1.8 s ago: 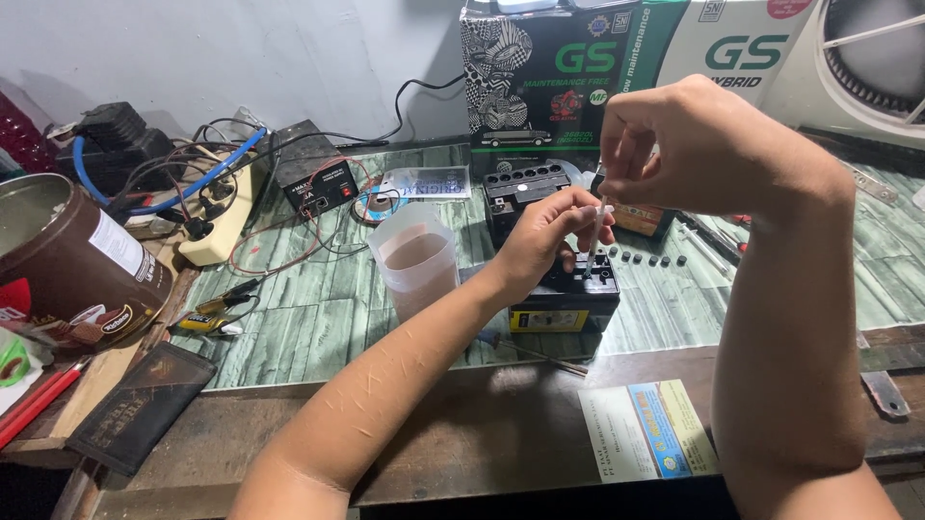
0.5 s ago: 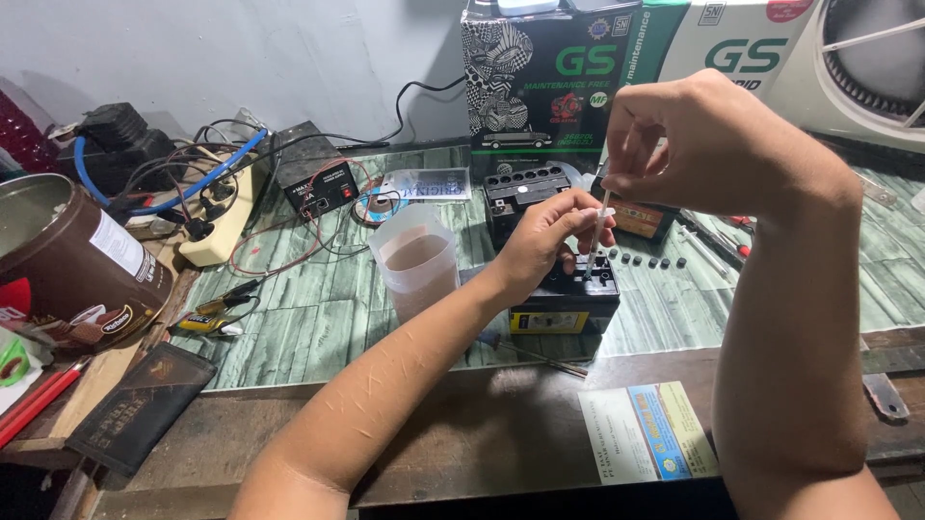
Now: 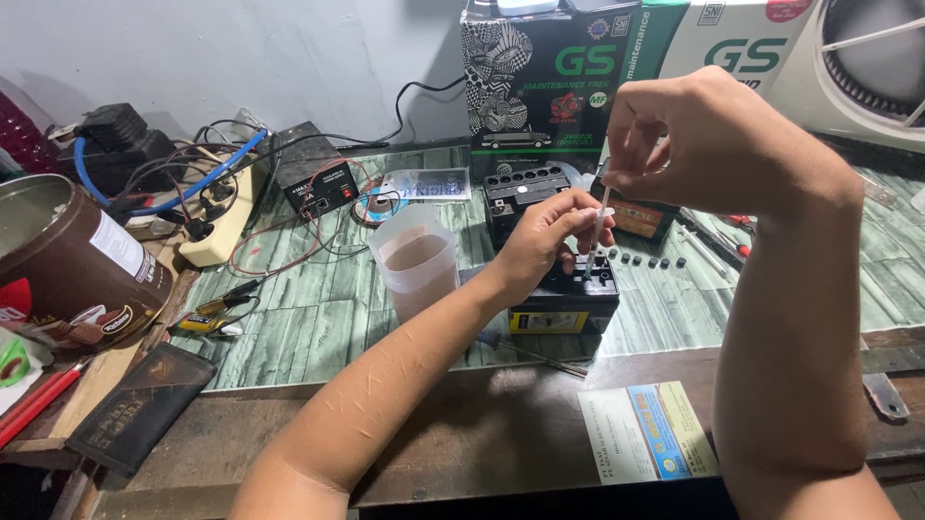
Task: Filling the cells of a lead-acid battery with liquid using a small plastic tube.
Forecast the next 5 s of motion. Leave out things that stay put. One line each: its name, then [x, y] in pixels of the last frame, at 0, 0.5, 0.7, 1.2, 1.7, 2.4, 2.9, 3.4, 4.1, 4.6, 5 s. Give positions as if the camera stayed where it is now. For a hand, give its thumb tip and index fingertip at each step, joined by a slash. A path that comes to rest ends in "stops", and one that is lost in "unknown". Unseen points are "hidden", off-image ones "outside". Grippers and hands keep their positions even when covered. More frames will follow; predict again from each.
right hand: [616, 186]/[627, 169] [620, 184]/[630, 167] [622, 182]/[630, 164] [614, 188]/[630, 176] [620, 186]/[630, 187] [623, 183]/[635, 163] [622, 179]/[634, 155] [617, 181]/[634, 154] [600, 187]/[630, 190] [604, 173]/[648, 178] [607, 169]/[653, 168]

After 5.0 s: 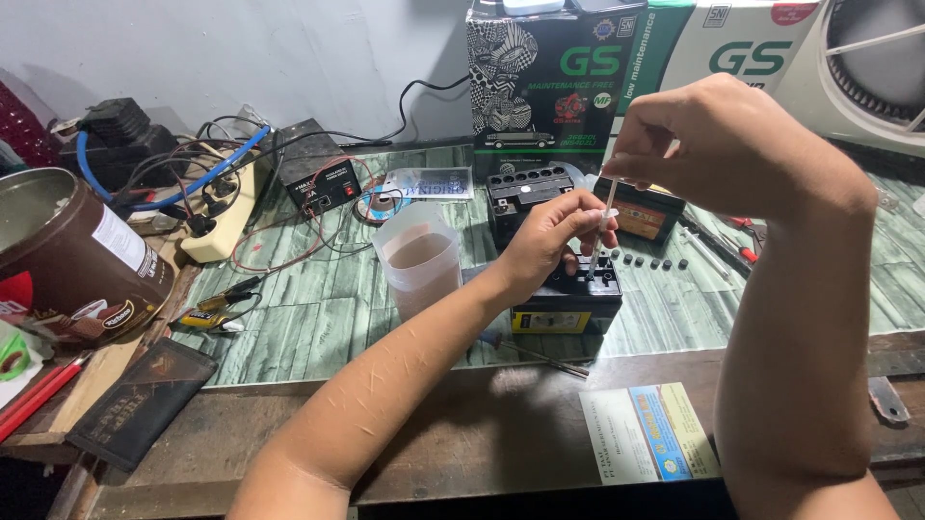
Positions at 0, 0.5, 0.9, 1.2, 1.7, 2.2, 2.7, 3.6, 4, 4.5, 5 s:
left hand: [600, 213]/[606, 226] [598, 211]/[605, 226] [598, 210]/[605, 226] [602, 213]/[606, 229] [598, 212]/[607, 223] [598, 209]/[604, 219] [596, 207]/[605, 207] [605, 220]/[608, 208] [607, 218]/[613, 209] [605, 217]/[616, 213] [605, 220]/[613, 217]
right hand: [613, 169]/[660, 169] [609, 183]/[659, 195] [604, 190]/[653, 197] [614, 172]/[661, 177] [609, 191]/[662, 195] [611, 192]/[658, 197] [611, 173]/[659, 180] [609, 175]/[660, 183] [602, 168]/[666, 171] [610, 160]/[663, 169] [615, 157]/[667, 163]

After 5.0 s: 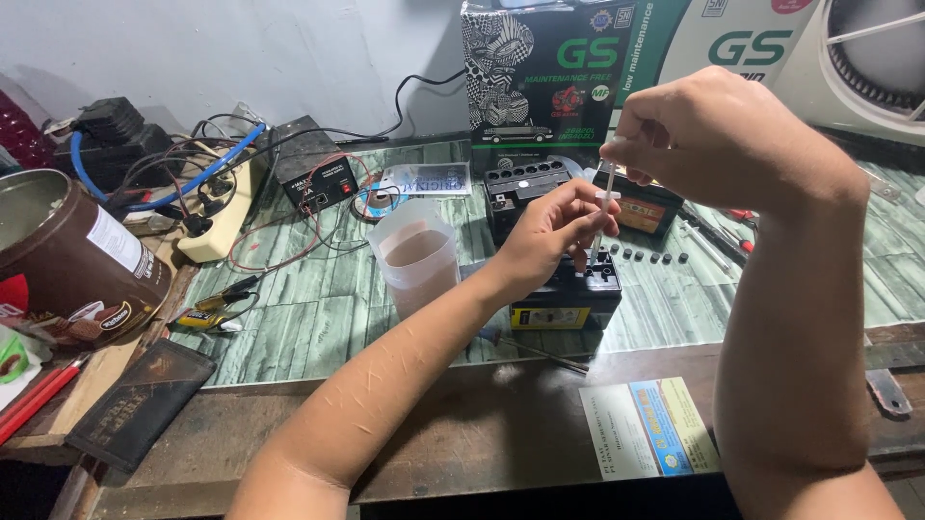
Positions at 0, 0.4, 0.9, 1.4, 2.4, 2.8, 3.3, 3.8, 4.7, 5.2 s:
right hand: [613, 151]/[666, 156] [621, 166]/[676, 178] [612, 177]/[663, 185] [618, 184]/[666, 187] [604, 206]/[645, 201] [613, 195]/[633, 196] [624, 189]/[629, 193] [616, 181]/[636, 187] [620, 151]/[637, 151] [619, 148]/[627, 148]

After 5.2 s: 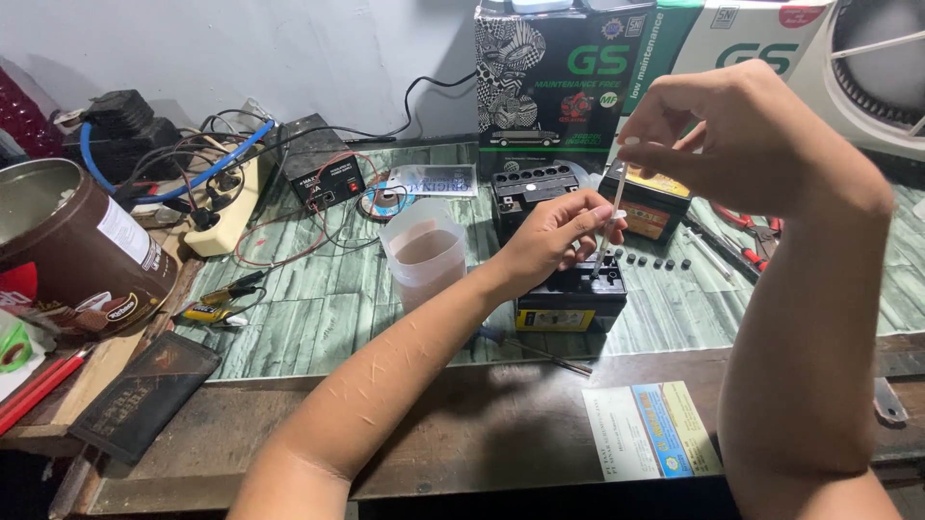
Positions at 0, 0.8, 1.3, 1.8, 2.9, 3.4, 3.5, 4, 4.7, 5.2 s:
small plastic syringe: [613, 218] [458, 85] [389, 93] [397, 123] [417, 161] [586, 198] [621, 201] [595, 213] [597, 216] [586, 221]
left hand: [608, 210]/[619, 226] [461, 76]/[428, 18] [378, 66]/outside [402, 114]/[401, 39] [433, 135]/[441, 108] [611, 172]/[637, 150] [658, 186]/[686, 147] [616, 179]/[625, 173] [613, 175]/[618, 179] [596, 194]/[600, 190]
right hand: [628, 153]/[636, 153] [461, 167]/[481, 94] [456, 204]/[468, 126] outside/[777, 8] [632, 211]/[629, 214] [613, 257]/[619, 224] [606, 255]/[613, 230] [578, 245]/[574, 244] [576, 248]/[580, 248] [571, 255]/[567, 249]

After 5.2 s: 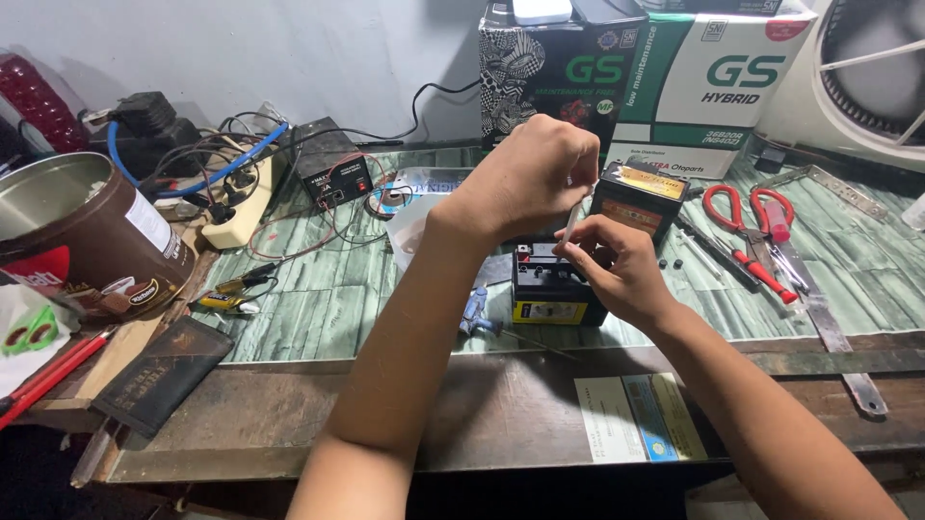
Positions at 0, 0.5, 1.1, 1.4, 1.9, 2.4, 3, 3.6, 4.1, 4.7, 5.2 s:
left hand: [584, 188]/[587, 185] [583, 191]/[588, 190] [575, 202]/[592, 200] [573, 205]/[590, 210] [588, 218]/[605, 219] [595, 214]/[612, 212] [585, 203]/[609, 188] [570, 190]/[606, 171] [569, 186]/[603, 169] [581, 207]/[612, 178] [585, 205]/[610, 166]

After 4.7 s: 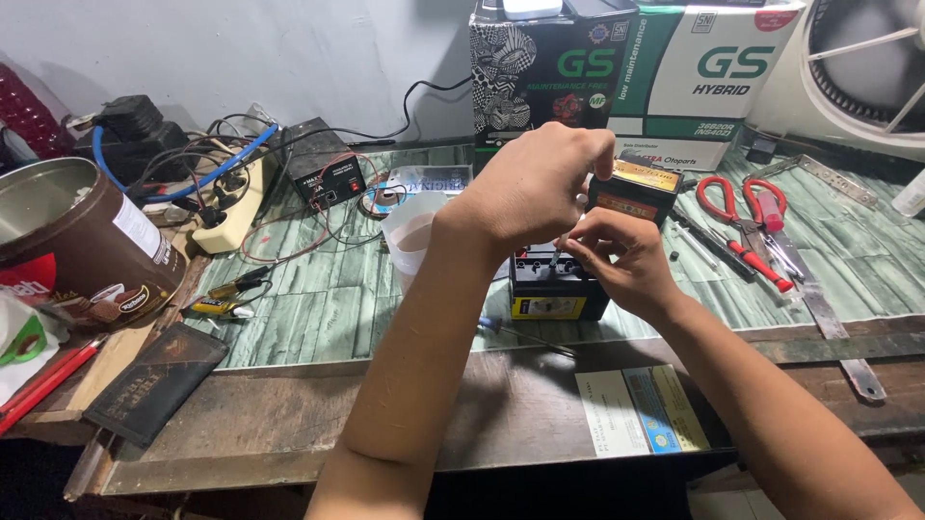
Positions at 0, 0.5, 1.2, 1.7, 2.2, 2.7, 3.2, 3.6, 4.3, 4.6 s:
small plastic syringe: [578, 217] [580, 212] [583, 207] [582, 208] [585, 204] [595, 198] [610, 177] [591, 203] [593, 204] [627, 190]
left hand: [577, 201]/[607, 171] [581, 199]/[605, 160] [583, 194]/[605, 148] [566, 176]/[599, 160] [587, 172]/[614, 151] [600, 164]/[626, 140] [619, 185]/[649, 136] [603, 176]/[605, 156] [597, 186]/[613, 154] [611, 185]/[691, 72]
right hand: [562, 242]/[562, 243] [564, 240]/[564, 245] [564, 241]/[561, 242] [560, 245]/[567, 247] [559, 247]/[566, 247] [562, 245]/[573, 250] [578, 235]/[585, 234] [568, 237]/[565, 236] [571, 235]/[572, 234] [598, 215]/[606, 222]

